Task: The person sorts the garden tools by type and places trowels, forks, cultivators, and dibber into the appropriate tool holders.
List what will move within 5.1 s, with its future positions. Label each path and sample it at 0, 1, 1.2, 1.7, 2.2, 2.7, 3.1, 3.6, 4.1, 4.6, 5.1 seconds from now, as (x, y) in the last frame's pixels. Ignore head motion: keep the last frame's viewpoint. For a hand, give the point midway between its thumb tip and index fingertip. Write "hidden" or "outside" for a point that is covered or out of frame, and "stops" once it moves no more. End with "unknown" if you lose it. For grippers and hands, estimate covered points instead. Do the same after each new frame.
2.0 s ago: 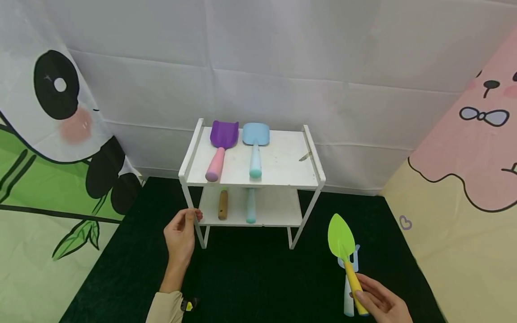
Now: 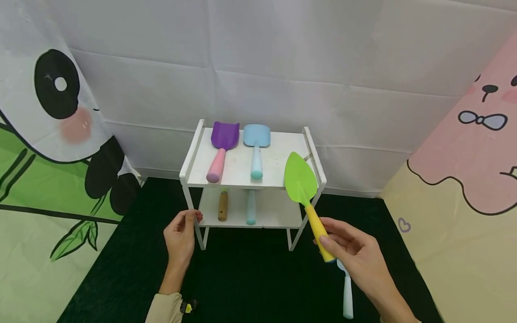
green trowel with yellow handle: (308, 205) (302, 171) (302, 169) (298, 170) (295, 165) (292, 157) (290, 153) stops
right hand: (315, 228) (304, 192) (304, 188) (297, 183) (289, 174) (284, 165) (282, 161) (282, 157) (292, 161) (305, 171) (315, 192)

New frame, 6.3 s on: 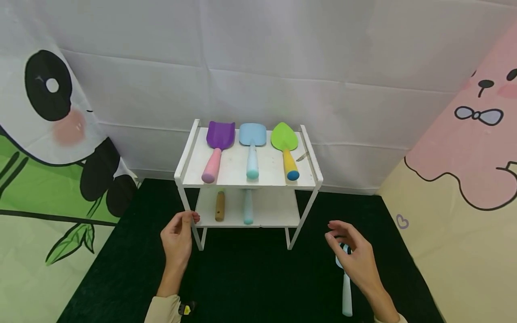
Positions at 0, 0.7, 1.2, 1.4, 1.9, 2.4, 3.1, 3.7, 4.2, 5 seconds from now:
light blue garden fork: (347, 277) (347, 277) (347, 277) (347, 277) (347, 277) (347, 276) (347, 276) (347, 275) (342, 273) (325, 273)
right hand: (321, 228) (327, 243) (334, 258) (335, 265) (338, 279) (338, 285) (337, 285) (337, 284) (334, 285) (319, 285)

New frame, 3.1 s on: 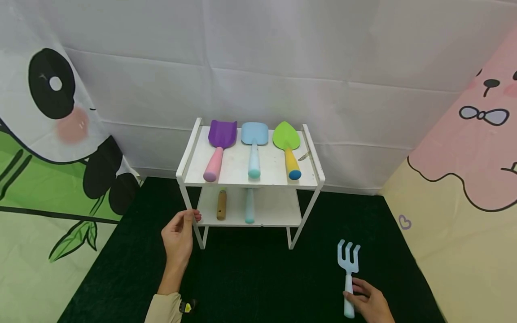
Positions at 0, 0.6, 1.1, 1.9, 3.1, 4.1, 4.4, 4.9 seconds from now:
light blue garden fork: (349, 276) (348, 275) (345, 273) (329, 274) (297, 263) (286, 236) (285, 229) (282, 217)
right hand: (339, 285) (338, 284) (335, 285) (320, 285) (290, 273) (278, 248) (277, 239) (274, 225)

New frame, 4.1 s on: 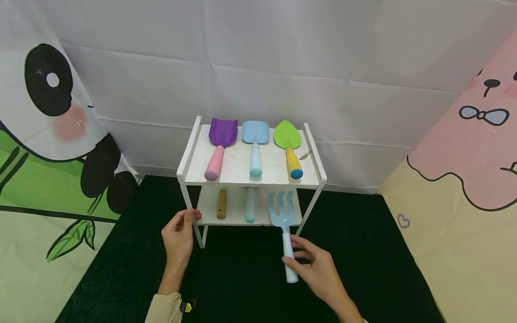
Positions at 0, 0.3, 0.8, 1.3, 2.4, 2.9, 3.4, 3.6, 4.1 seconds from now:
light blue garden fork: (287, 235) (286, 229) (283, 216) (278, 208) (275, 197) (276, 192) stops
right hand: (279, 247) (278, 239) (275, 224) (269, 217) (266, 204) (269, 197) (270, 198) stops

